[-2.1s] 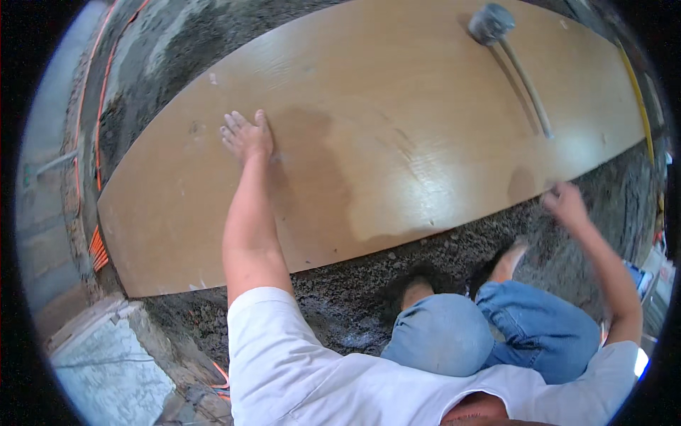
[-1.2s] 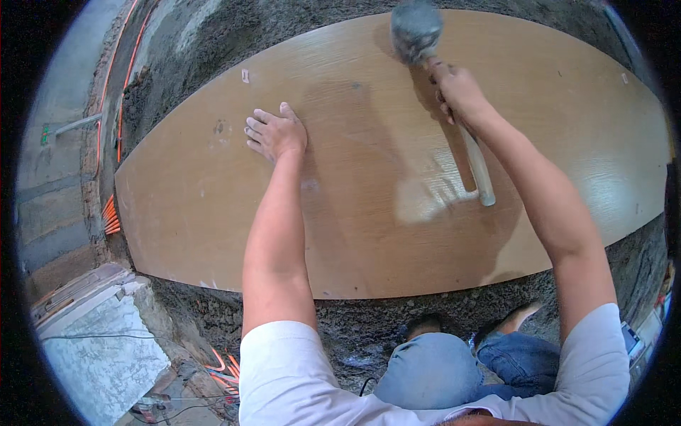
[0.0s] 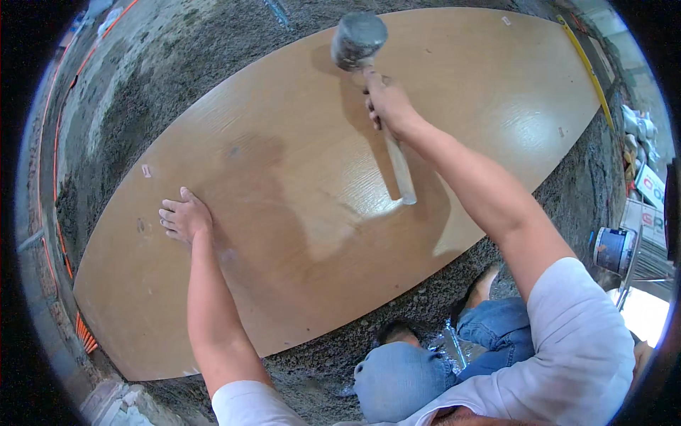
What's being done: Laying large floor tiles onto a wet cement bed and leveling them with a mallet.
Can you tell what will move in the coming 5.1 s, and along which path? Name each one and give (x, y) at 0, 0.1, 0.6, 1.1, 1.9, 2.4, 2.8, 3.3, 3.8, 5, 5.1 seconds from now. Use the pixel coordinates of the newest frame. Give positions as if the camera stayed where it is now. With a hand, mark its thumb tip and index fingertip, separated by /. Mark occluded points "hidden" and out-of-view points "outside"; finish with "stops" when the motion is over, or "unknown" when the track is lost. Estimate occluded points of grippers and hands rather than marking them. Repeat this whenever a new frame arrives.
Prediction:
rubber mallet with wooden handle: (359, 47) (354, 52) (325, 60) (282, 82) (280, 101) (212, 134) (230, 111) (298, 85) (319, 102) (313, 157) (316, 155)
right hand: (365, 66)/(361, 89) (372, 62)/(370, 84) (347, 74)/(355, 97) (305, 91)/(319, 114) (316, 107)/(327, 123) (242, 126)/(256, 138) (251, 123)/(266, 138) (319, 104)/(325, 121) (344, 113)/(348, 123) (349, 153)/(355, 164) (350, 151)/(355, 159)

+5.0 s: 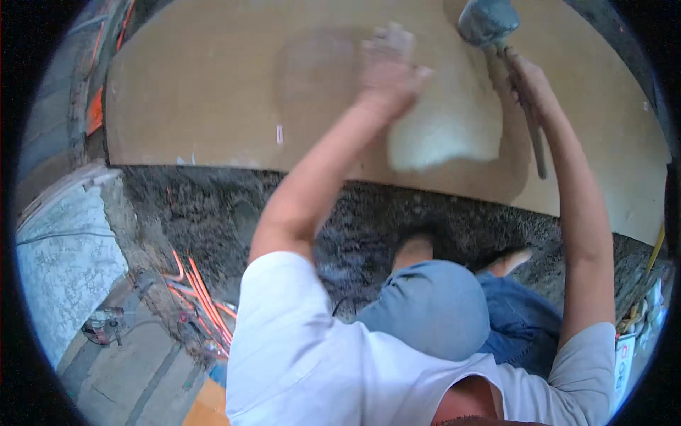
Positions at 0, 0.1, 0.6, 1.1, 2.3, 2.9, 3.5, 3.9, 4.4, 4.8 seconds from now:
rubber mallet with wooden handle: (490, 26) (494, 25) (497, 25) outside (444, 28) (435, 73) (419, 54) (524, 65) (614, 153) (617, 158)
left hand: (413, 67)/(392, 32) (439, 106)/(418, 63) (336, 121)/(293, 95) (332, 15)/(293, 13) (475, 174)/(478, 139) (472, 187)/(476, 154) (461, 193)/(468, 161) (447, 194)/(468, 151) (442, 167)/(443, 137) (553, 112)/(565, 85)
right hand: (510, 51)/(503, 65) (514, 49)/(506, 61) (516, 55)/(504, 62) (470, 8)/(467, 27) (458, 61)/(453, 80) (455, 102)/(455, 123) (440, 104)/(443, 104) (522, 89)/(505, 102) (610, 173)/(590, 187) (612, 173)/(590, 177)

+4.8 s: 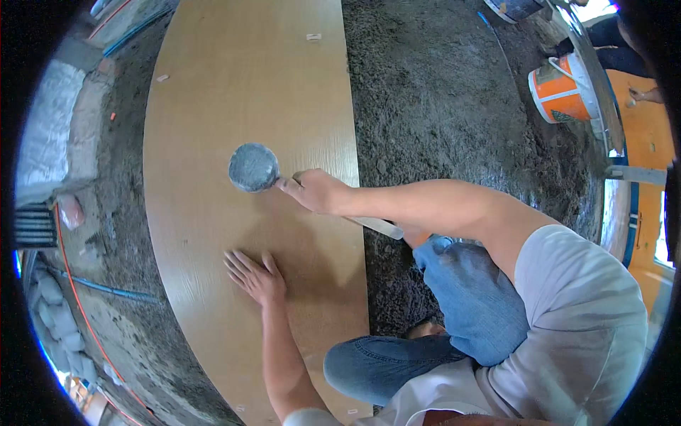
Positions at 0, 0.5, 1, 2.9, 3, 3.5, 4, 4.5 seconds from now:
rubber mallet with wooden handle: (257, 169) (238, 150) (190, 105) (453, 108) (450, 107) (413, 138) (296, 222) (305, 216)
left hand: (269, 257)/(237, 254) (198, 205)/(176, 220) (201, 206)/(179, 220) (390, 76)/(373, 49) (414, 78)/(403, 47) (308, 236)/(281, 219) (285, 276)/(255, 277) (274, 260)/(242, 256)
right hand: (279, 183)/(304, 197) (249, 156)/(264, 171) (205, 115)/(222, 134) (455, 136)/(455, 156) (456, 134)/(456, 154) (426, 160)/(425, 169) (321, 224)/(323, 223) (330, 220)/(331, 220)

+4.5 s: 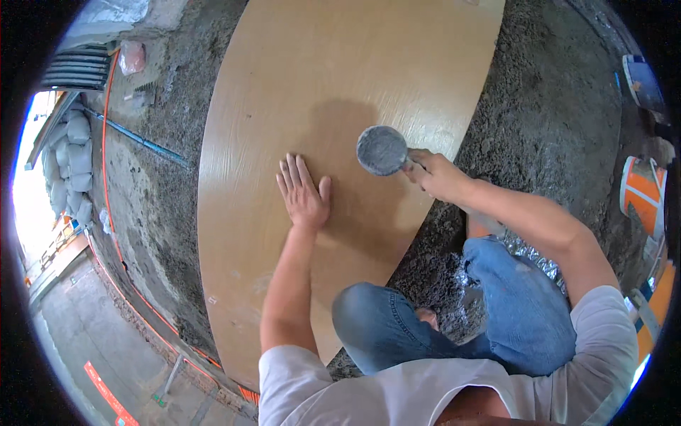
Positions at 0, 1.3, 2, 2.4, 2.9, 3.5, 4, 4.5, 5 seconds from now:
rubber mallet with wooden handle: (384, 152) (374, 145) (375, 111) (400, 85) (403, 85) (369, 160) (374, 108) (384, 104) (336, 208)
right hand: (409, 170)/(406, 170) (392, 164)/(393, 165) (392, 127)/(395, 153) (419, 102)/(412, 113) (425, 105)/(419, 120) (395, 171)/(391, 164) (400, 133)/(398, 132) (399, 139)/(403, 145) (358, 215)/(371, 217)

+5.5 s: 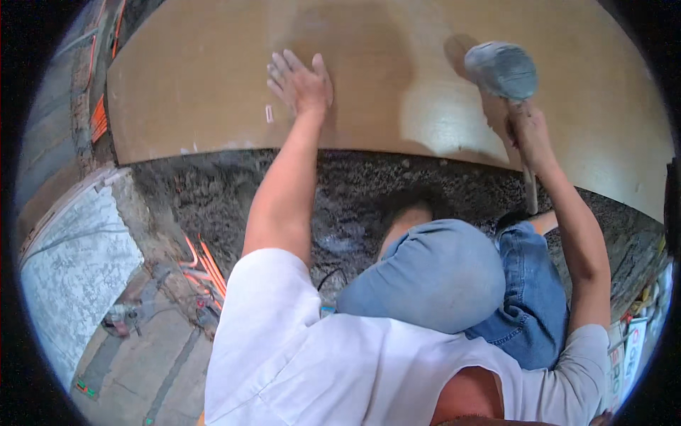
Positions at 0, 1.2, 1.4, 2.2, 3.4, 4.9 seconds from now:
rubber mallet with wooden handle: (503, 75) (441, 92) (409, 83) (394, 18) (345, 84) outside
left hand: (320, 58)/(284, 51) (310, 47)/(276, 46) (307, 47)/(274, 47) (302, 23)/(280, 5) (302, 25)/(280, 6) unknown
right hand: (515, 104)/(509, 119) (459, 112)/(455, 108) (434, 100)/(432, 98) (418, 45)/(418, 60) (371, 97)/(371, 98) outside/(370, 1)

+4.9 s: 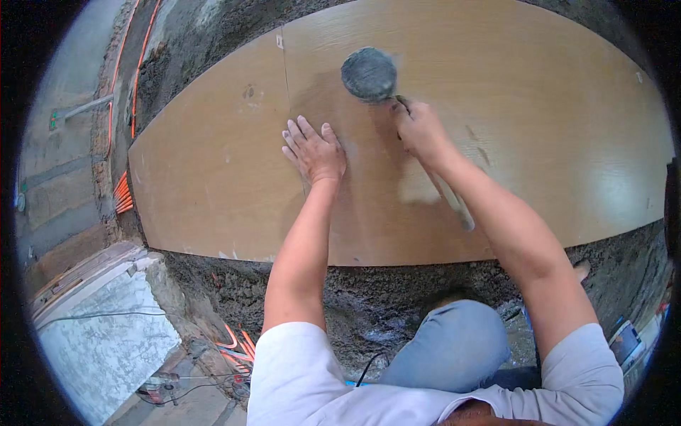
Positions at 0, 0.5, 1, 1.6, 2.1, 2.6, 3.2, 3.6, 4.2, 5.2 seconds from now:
rubber mallet with wooden handle: (371, 78) (381, 105) (388, 173) (432, 175) (449, 189) (427, 198) (423, 202) (427, 174) (540, 188) (588, 154)
right hand: (393, 102)/(392, 111) (407, 136)/(415, 157) (410, 193)/(412, 199) (449, 207)/(445, 210) (467, 217)/(463, 223) (443, 224)/(443, 237) (440, 227)/(438, 232) (439, 199)/(433, 204) (542, 217)/(533, 212) (581, 182)/(566, 176)

